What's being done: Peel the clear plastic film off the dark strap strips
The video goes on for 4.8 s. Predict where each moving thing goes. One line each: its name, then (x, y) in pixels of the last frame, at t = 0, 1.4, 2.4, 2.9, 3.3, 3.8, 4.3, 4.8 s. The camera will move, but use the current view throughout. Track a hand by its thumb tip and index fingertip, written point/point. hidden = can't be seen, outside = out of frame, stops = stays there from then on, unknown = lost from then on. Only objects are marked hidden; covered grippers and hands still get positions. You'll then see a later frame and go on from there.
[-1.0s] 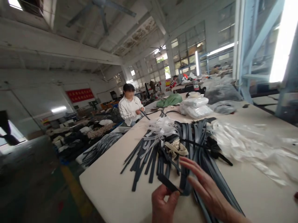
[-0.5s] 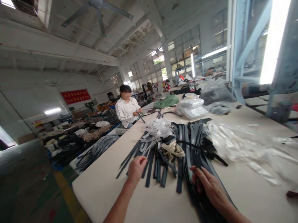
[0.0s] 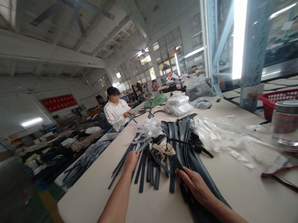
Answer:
dark strap strip: (185, 180) hidden (192, 188) (190, 183) (184, 191) (188, 186) (190, 175) (188, 175)
clear plastic film sleeve: (140, 146) (132, 187) (122, 160) (119, 175) (139, 169) (175, 185) (179, 204) (139, 163)
left hand: (141, 154)/(138, 156) (104, 159)/(110, 156) (119, 149)/(118, 146) (114, 200)/(113, 199) (144, 175)/(146, 177) (179, 200)/(178, 193) outside (140, 174)/(137, 177)

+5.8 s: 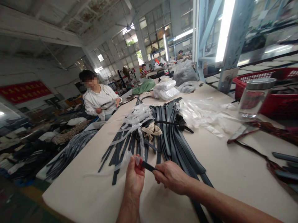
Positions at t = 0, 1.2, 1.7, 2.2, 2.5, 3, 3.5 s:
dark strap strip: (151, 168) (154, 154) (149, 164) (150, 163) (149, 169) (151, 168) (153, 163)
clear plastic film sleeve: (125, 164) (128, 166) (130, 164) (133, 159) (130, 162) (123, 157) (127, 164)
left hand: (132, 158)/(133, 156) (150, 162)/(149, 171) (157, 167)/(158, 170) (136, 157)/(143, 157) (139, 159)/(142, 159) (129, 158)/(132, 156) (140, 159)/(141, 160)
right hand: (155, 172)/(159, 183) (154, 158)/(151, 165) (152, 168)/(151, 175) (153, 171)/(150, 177) (154, 177)/(152, 184) (155, 174)/(154, 179) (158, 169)/(156, 175)

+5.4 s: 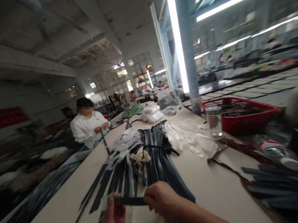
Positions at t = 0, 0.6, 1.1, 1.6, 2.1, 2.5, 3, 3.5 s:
dark strap strip: (133, 201) outside outside outside outside outside outside outside
clear plastic film sleeve: (108, 201) outside outside outside outside outside outside outside
left hand: (116, 200)/(116, 197) outside outside outside outside outside outside outside
right hand: (148, 201)/(149, 210) outside outside outside outside outside outside outside

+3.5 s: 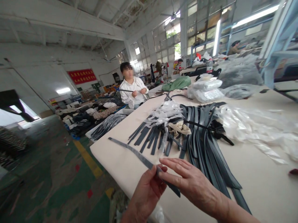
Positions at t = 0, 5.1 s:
clear plastic film sleeve: (162, 147) (156, 179)
left hand: (155, 167)/(159, 166) (150, 169)/(152, 169)
right hand: (173, 178)/(160, 175) (179, 163)/(172, 159)

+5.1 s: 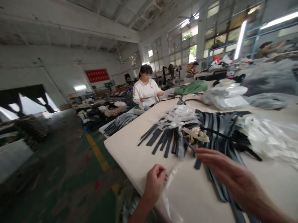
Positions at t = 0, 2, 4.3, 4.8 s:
clear plastic film sleeve: (169, 183) (187, 159) (148, 127) (162, 138)
dark strap strip: hidden (200, 165) hidden (208, 156)
left hand: (165, 172)/(167, 172) (184, 185)/(182, 180) (141, 123)/(143, 122) (175, 142)/(177, 144)
right hand: (202, 170)/(192, 165) (217, 153)/(200, 156) unknown

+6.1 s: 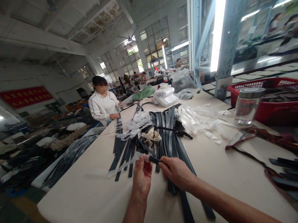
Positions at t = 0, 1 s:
clear plastic film sleeve: (126, 166) (121, 183)
dark strap strip: (156, 161) (146, 184)
left hand: (143, 157)/(143, 157) (138, 181)/(140, 180)
right hand: (160, 163)/(164, 171) (155, 178)/(163, 185)

